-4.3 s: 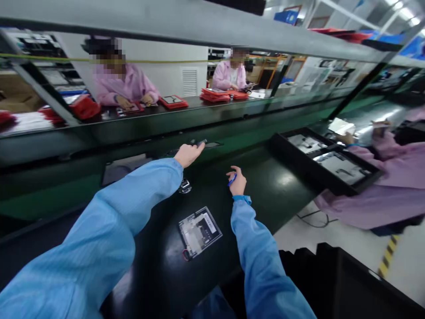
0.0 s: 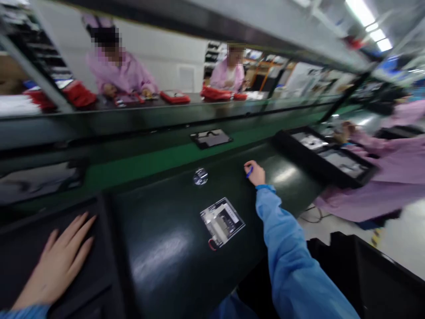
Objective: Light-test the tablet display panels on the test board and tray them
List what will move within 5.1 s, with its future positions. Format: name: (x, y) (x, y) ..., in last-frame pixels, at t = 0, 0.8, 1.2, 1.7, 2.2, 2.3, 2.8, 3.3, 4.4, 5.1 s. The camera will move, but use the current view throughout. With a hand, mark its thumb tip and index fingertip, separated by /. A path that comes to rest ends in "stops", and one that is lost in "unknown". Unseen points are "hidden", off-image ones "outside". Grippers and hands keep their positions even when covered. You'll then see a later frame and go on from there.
tablet display panel: hidden outside outside outside (136, 251) (155, 248) (168, 220) (160, 221) (164, 219) (164, 224)
blue pen: (250, 172) (251, 172) (252, 171) (253, 170) (203, 227) (203, 220) (193, 214) (200, 235) (188, 195) (181, 201)
left hand: (87, 242)/(95, 217) (53, 265)/(69, 233) outside/(90, 306) unknown
right hand: (247, 171)/(245, 169) (246, 170)/(245, 167) (245, 169)/(246, 167) (247, 166)/(246, 163) (170, 228)/(163, 219) (183, 218)/(181, 204) (185, 207)/(187, 187) (161, 235)/(175, 239) (165, 194)/(166, 196) (160, 204)/(166, 195)

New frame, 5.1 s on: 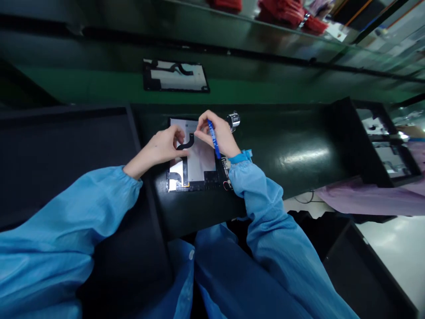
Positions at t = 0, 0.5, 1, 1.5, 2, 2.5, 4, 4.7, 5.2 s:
blue pen: (214, 139) (203, 142) (208, 144) (261, 168) (243, 171) (242, 158) stops
left hand: (189, 155)/(184, 140) (186, 159)/(182, 146) (191, 158)/(185, 141) (207, 147)/(206, 153) (222, 157)/(217, 153) (218, 158)/(218, 156) stops
right hand: (193, 135)/(200, 128) (194, 143)/(197, 133) (193, 142)/(201, 134) (241, 153)/(234, 149) (229, 166)/(232, 147) (230, 146)/(231, 145) (233, 142)/(238, 146) (233, 143)/(238, 147) (231, 150)/(235, 148)

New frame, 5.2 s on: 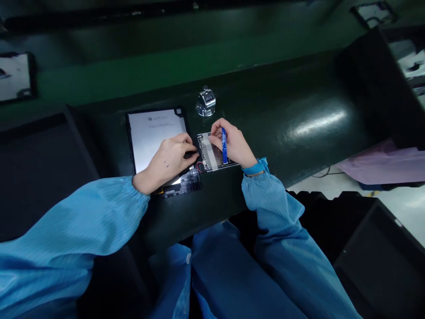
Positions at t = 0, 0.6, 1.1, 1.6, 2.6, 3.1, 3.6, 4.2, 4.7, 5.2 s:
tablet display panel: (163, 152) (163, 149) (168, 134) (163, 136) (187, 139) (178, 143) (142, 145) (146, 151) (147, 143) (141, 140)
blue pen: (224, 145) (218, 147) (217, 141) (217, 136) (243, 143) (240, 131) (237, 151) (232, 150) (201, 128) (173, 141)
clear protective film: hidden hidden hidden hidden hidden (178, 148) (142, 145) (146, 151) (147, 143) (141, 140)
left hand: (196, 153)/(197, 152) (197, 152)/(196, 154) (199, 143)/(202, 144) (198, 144)/(198, 140) (157, 124)/(172, 111) (114, 132)/(147, 132) (93, 138)/(123, 136) (101, 139)/(112, 140) (101, 137)/(129, 132) (97, 136)/(126, 132)
right hand: (209, 138)/(213, 135) (205, 148)/(207, 133) unknown

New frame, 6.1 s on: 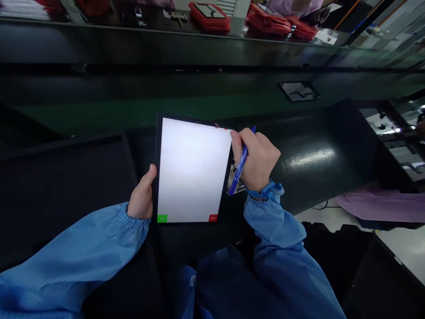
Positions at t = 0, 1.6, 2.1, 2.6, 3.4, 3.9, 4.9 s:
tablet display panel: (193, 170) (192, 180) (190, 180) (188, 179) (188, 178) (183, 176) (183, 175)
blue pen: (240, 165) (235, 139) (220, 140) (252, 136) (208, 196) (245, 178) (229, 183)
clear protective film: (193, 170) (144, 142) (152, 155) (175, 166) (188, 179) (183, 176) (183, 175)
left hand: (157, 161)/(175, 161) (164, 166)/(179, 169) unknown
right hand: (227, 136)/(231, 148) (219, 132)/(214, 105) (208, 135)/(200, 123) (240, 117)/(229, 121) (196, 185)/(192, 182) (237, 166)/(232, 166) (223, 182)/(223, 177)

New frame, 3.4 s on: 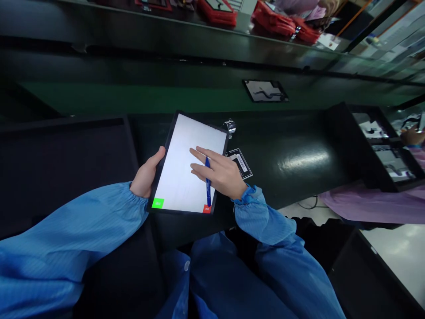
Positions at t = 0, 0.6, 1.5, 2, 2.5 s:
tablet display panel: (189, 164) (184, 162) (183, 162) (176, 163) hidden
blue pen: (208, 181) (243, 170) (228, 173) (224, 173) (230, 145)
clear protective film: (189, 164) (184, 162) (183, 162) (176, 163) hidden
left hand: (169, 146)/(189, 155) (158, 148)/(173, 154) (155, 145)/(165, 148) (143, 138)/(151, 141) unknown
right hand: (197, 170)/(193, 167) (236, 157)/(232, 157) (222, 172)/(222, 167) (220, 171)/(223, 166) (231, 133)/(231, 119)

